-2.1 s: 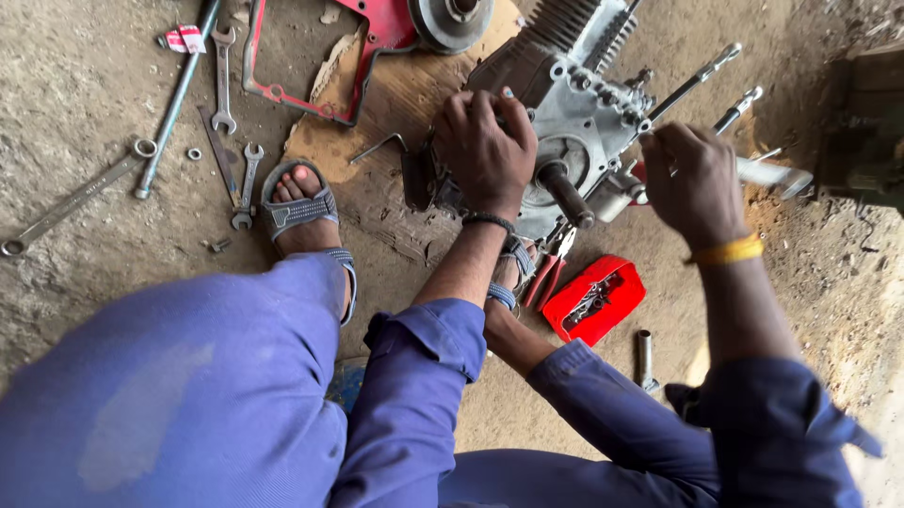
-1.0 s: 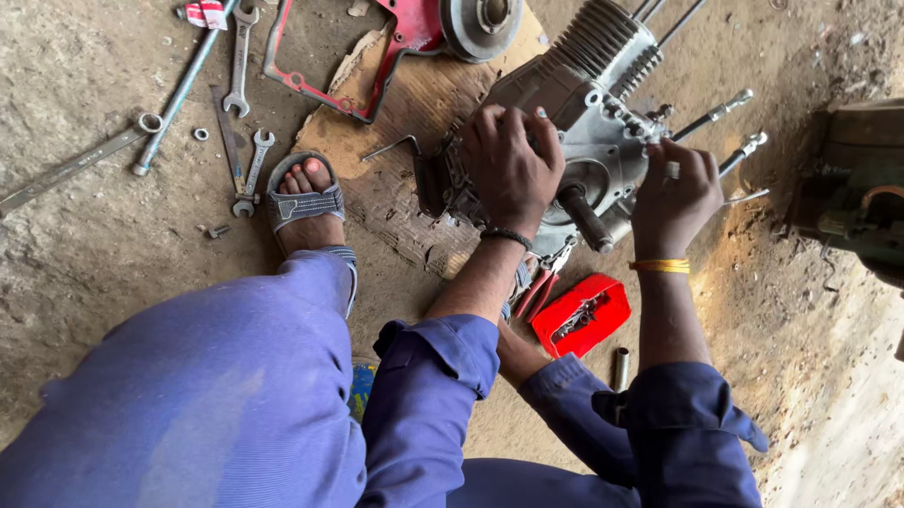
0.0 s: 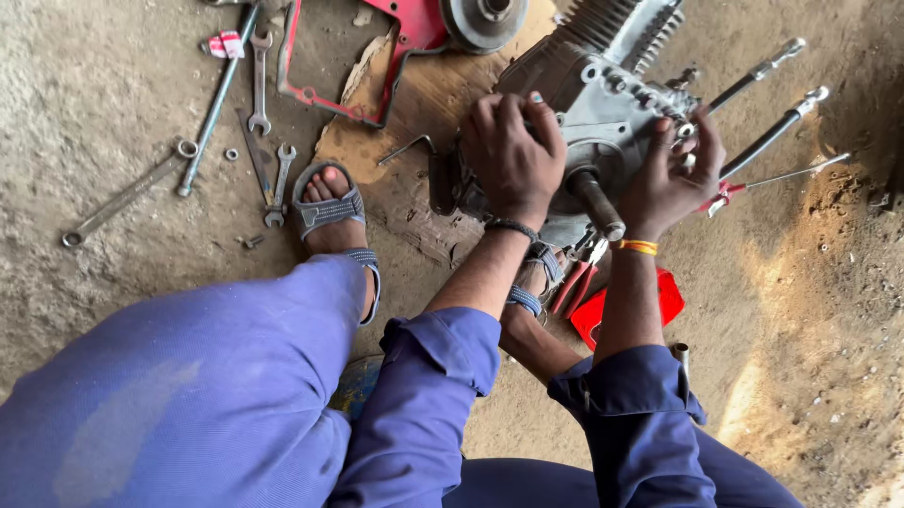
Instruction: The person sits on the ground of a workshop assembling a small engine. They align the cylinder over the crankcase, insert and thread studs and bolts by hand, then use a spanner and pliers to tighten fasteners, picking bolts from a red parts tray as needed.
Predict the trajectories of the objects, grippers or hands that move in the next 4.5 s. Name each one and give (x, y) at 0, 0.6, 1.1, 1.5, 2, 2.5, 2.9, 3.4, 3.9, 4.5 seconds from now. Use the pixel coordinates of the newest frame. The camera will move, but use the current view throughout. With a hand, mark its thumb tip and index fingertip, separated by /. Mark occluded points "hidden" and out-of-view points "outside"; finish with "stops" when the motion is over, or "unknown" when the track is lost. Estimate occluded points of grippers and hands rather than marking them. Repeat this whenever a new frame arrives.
right hand: (667, 127)/(690, 118) (655, 122)/(669, 134) (657, 115)/(673, 97) (665, 120)/(676, 117) (659, 124)/(670, 108) (658, 118)/(672, 133) (658, 137)/(683, 117) (666, 119)/(673, 126) stops

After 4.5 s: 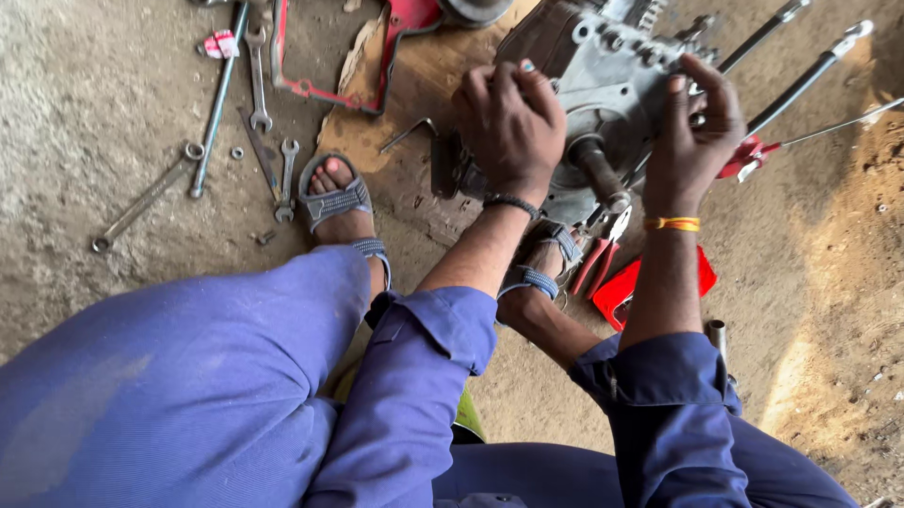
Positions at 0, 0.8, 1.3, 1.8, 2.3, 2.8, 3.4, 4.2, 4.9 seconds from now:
right hand: (672, 76)/(680, 69) (673, 75)/(682, 78) (677, 71)/(687, 65) (671, 77)/(681, 62) (675, 76)/(688, 74) (687, 75)/(689, 78) (690, 79)/(691, 68) (675, 84)/(693, 70) (676, 83)/(686, 79)

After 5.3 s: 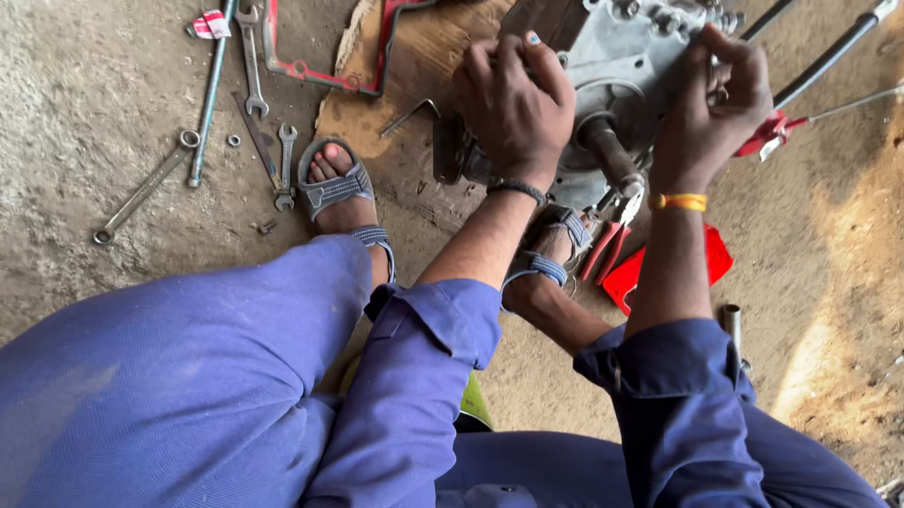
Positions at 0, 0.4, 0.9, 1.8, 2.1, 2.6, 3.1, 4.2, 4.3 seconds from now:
silver ring spanner: hidden hidden (860, 259) (664, 237) (655, 248) (636, 237) (627, 243) (894, 77) (892, 25)
small steel hex bolt: (702, 34) (699, 34) hidden hidden hidden hidden hidden (710, 49) (709, 52)
right hand: (698, 38)/(705, 30) (696, 40)/(703, 31) outside (599, 210)/(607, 209) (593, 201)/(598, 209) (607, 231)/(605, 232) (659, 221)/(648, 216) (726, 66)/(732, 69) (723, 59)/(737, 49)

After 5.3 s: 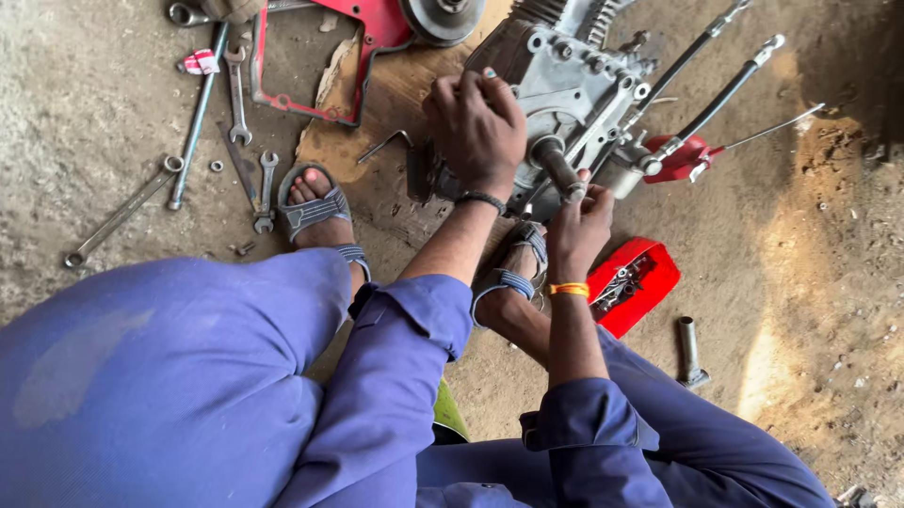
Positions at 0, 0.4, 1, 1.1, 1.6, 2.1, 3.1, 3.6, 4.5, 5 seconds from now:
silver ring spanner: (605, 150) (642, 134) (717, 103) (716, 100) (694, 60) (609, 133) (718, 67) (683, 122) (649, 145) (648, 141)
right hand: (585, 176)/(583, 193) (606, 111)/(617, 126) (674, 90)/(660, 106) (679, 88)/(677, 95) (653, 80)/(685, 65) (594, 172)/(558, 197) (687, 100)/(727, 116) (697, 115)/(686, 146) (641, 170)/(640, 200) (646, 151)/(648, 198)

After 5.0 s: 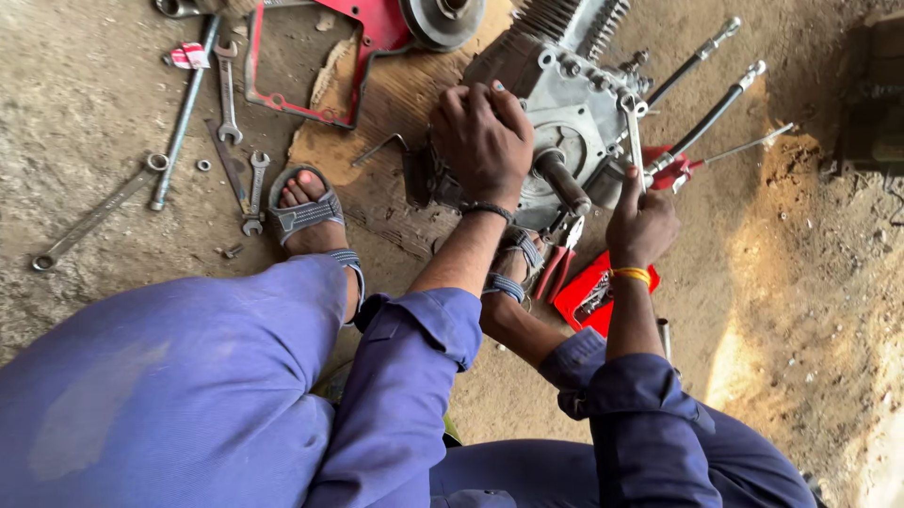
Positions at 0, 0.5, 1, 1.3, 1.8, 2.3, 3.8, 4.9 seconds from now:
silver ring spanner: (637, 155) (625, 149) (611, 161) (724, 75) (643, 137) (721, 9) hidden hidden
small grey engine with finned cylinder: (557, 124) (555, 124) (557, 126) (554, 121) (555, 121) (549, 124) (529, 119) (533, 120)
left hand: (498, 86)/(489, 103) (498, 87)/(490, 102) (501, 92)/(493, 106) (501, 89)/(493, 104) (507, 83)/(498, 104) (512, 82)/(501, 103) (544, 50)/(551, 35) (531, 64)/(541, 33)
right hand: (635, 165)/(635, 210) (617, 156)/(602, 180) (645, 109)/(634, 144) (613, 94)/(642, 94) (631, 85)/(624, 109) (644, 83)/(645, 75) (553, 73)/(562, 60) (562, 64)/(571, 65)

